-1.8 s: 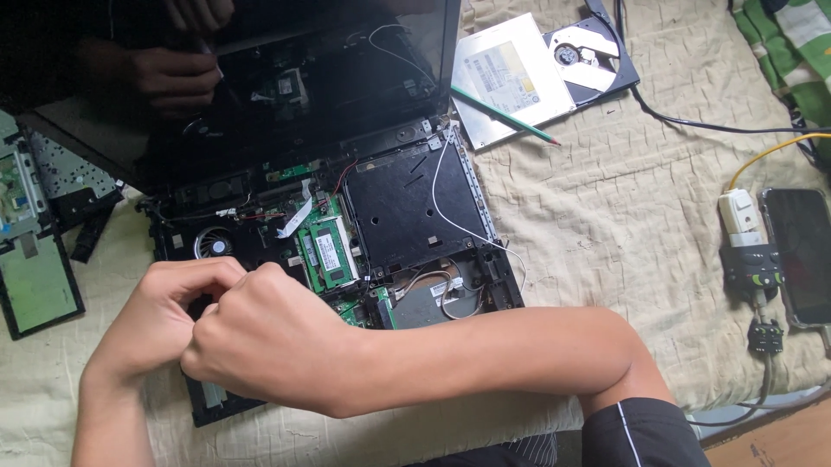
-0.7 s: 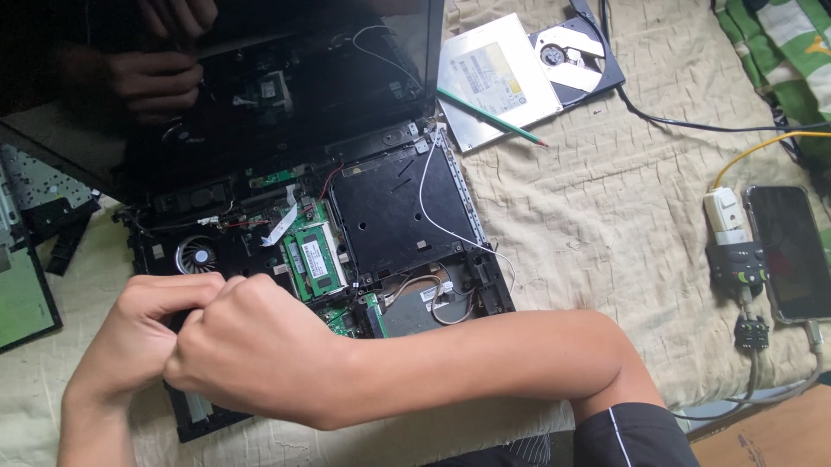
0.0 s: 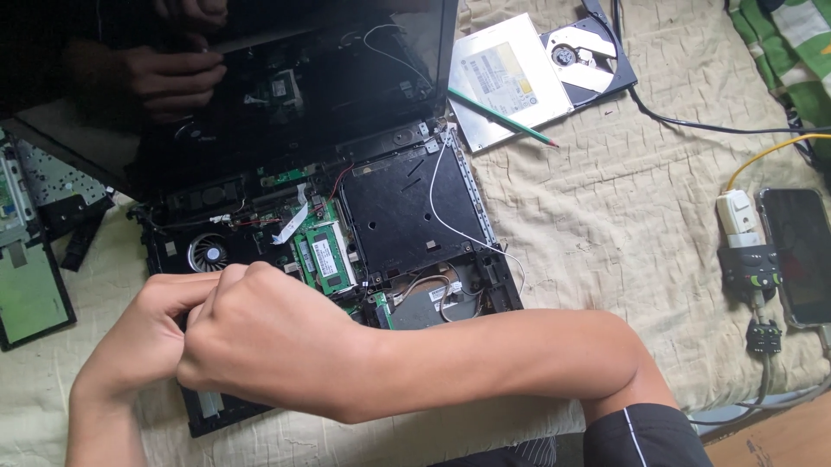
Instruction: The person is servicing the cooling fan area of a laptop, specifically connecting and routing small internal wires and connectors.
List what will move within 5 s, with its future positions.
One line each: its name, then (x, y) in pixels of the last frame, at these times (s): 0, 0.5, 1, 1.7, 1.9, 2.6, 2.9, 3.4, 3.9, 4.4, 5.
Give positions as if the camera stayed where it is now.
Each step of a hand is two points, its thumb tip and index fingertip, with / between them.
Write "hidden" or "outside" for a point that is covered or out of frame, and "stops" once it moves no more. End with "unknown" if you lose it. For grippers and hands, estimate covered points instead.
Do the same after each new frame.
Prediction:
left hand: (227, 316)/(199, 340) (226, 324)/(194, 344) (223, 324)/(261, 320) (227, 317)/(224, 340) (220, 318)/(212, 340) (210, 327)/(192, 344) (192, 332)/(190, 348) (202, 321)/(202, 333) (208, 308)/(204, 328) (197, 304)/(181, 329) (199, 303)/(179, 330)
right hand: (251, 314)/(256, 356) (230, 330)/(245, 367) (254, 348)/(254, 385) (251, 332)/(249, 362) (236, 326)/(242, 360) (227, 325)/(230, 354) (227, 318)/(231, 360) (227, 315)/(220, 349) (231, 294)/(232, 338) (240, 276)/(242, 330) (231, 278)/(226, 328)

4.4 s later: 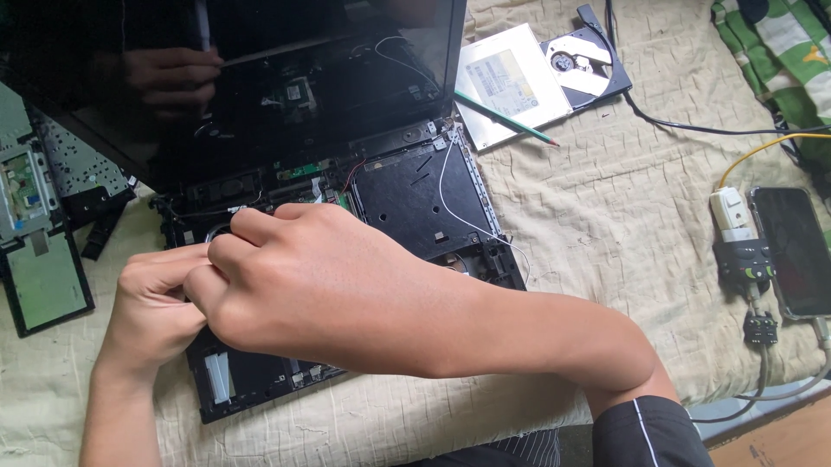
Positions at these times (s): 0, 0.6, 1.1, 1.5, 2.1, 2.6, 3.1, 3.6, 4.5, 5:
left hand: (213, 287)/(199, 309) (215, 286)/(197, 310) (217, 286)/(193, 314) (214, 285)/(199, 311) (213, 275)/(202, 283) (218, 332)/(211, 322) (193, 317)/(195, 327) (183, 318)/(204, 321) (190, 321)/(175, 330) (219, 336)/(209, 316)
right hand: (264, 248)/(267, 295) (256, 249)/(252, 292) (242, 247)/(230, 288) (223, 251)/(212, 289) (186, 253)/(201, 281) (192, 312)/(201, 324) (193, 299)/(197, 319) (196, 293)/(206, 324) (182, 306)/(207, 328) (162, 365)/(216, 315)

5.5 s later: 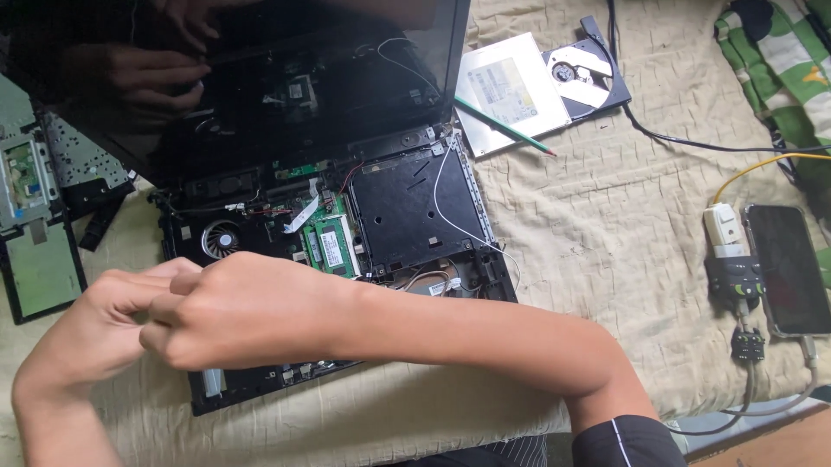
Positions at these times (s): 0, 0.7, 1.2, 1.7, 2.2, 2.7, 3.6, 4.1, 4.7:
left hand: (191, 319)/(185, 341) (194, 313)/(153, 335) (139, 329)/(157, 333) (193, 319)/(150, 337) (188, 320)/(227, 304) (210, 315)/(176, 335) (216, 317)/(193, 328) (157, 339)/(237, 283) (194, 329)/(203, 330)
right hand: (199, 299)/(203, 332) (200, 293)/(190, 297) (198, 289)/(203, 329) (201, 290)/(218, 330) (198, 305)/(215, 335) (152, 315)/(213, 320) (215, 289)/(218, 307) (190, 328)/(199, 349) (199, 312)/(206, 338)

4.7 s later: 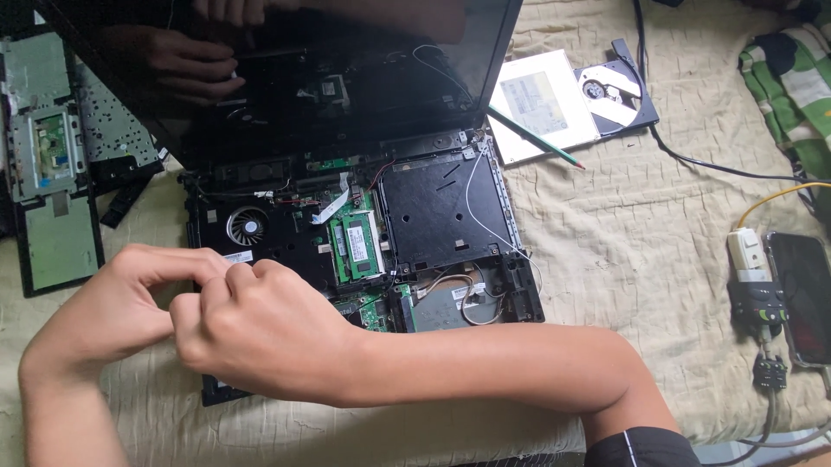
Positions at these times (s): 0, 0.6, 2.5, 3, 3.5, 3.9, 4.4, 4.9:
left hand: (211, 318)/(221, 319) (183, 315)/(252, 296) unknown
right hand: (222, 299)/(228, 326) (226, 302)/(227, 327) (228, 311)/(212, 333) (197, 302)/(172, 305) (212, 300)/(205, 318) (213, 302)/(202, 321) (201, 296)/(178, 307) (206, 302)/(160, 309)

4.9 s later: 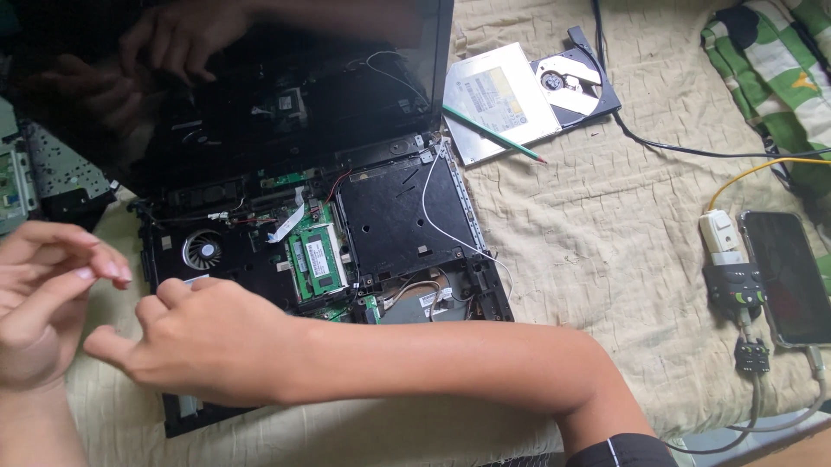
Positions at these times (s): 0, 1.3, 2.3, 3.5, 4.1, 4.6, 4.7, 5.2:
small silver screwdriver: hidden (454, 220) (354, 281) (317, 269) hidden hidden hidden hidden
left hand: (89, 271)/(93, 245) (356, 243)/(368, 233) (362, 266)/(377, 232) (352, 262)/(374, 226) (337, 233)/(358, 216) (342, 241)/(367, 214) stops
right hand: (174, 325)/(122, 336) (426, 214)/(433, 215) (369, 281)/(355, 273) (362, 274)/(348, 267) (357, 279)/(337, 256) (366, 286)/(352, 278) (376, 285)/(355, 276) (352, 293)/(344, 270)

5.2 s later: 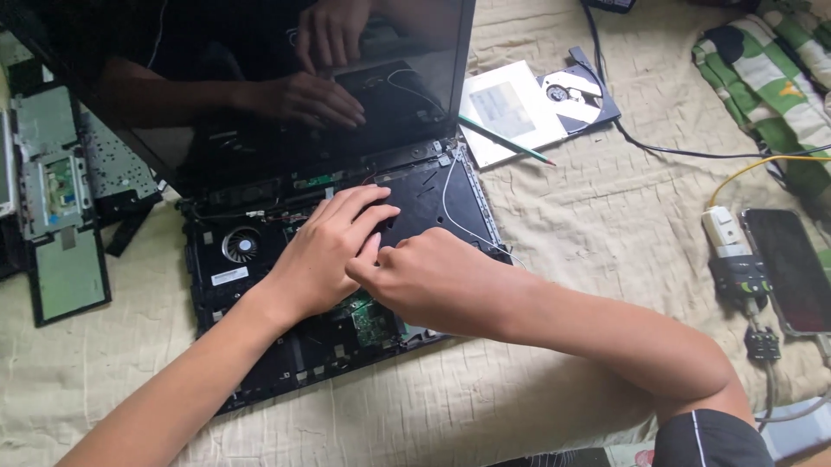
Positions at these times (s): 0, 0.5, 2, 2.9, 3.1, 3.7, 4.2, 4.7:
left hand: (378, 238)/(391, 214) (372, 245)/(391, 206) (369, 241)/(390, 206) (366, 232)/(394, 208) (370, 233)/(394, 209) (354, 229)/(382, 233) (355, 240)/(384, 243) (370, 268)/(385, 265)
right hand: (385, 280)/(377, 259) (372, 278)/(356, 264) (384, 270)/(367, 252) (402, 266)/(383, 258) (389, 271)/(378, 252) (390, 270)/(386, 260) (400, 268)/(390, 266) (395, 262)/(380, 253)

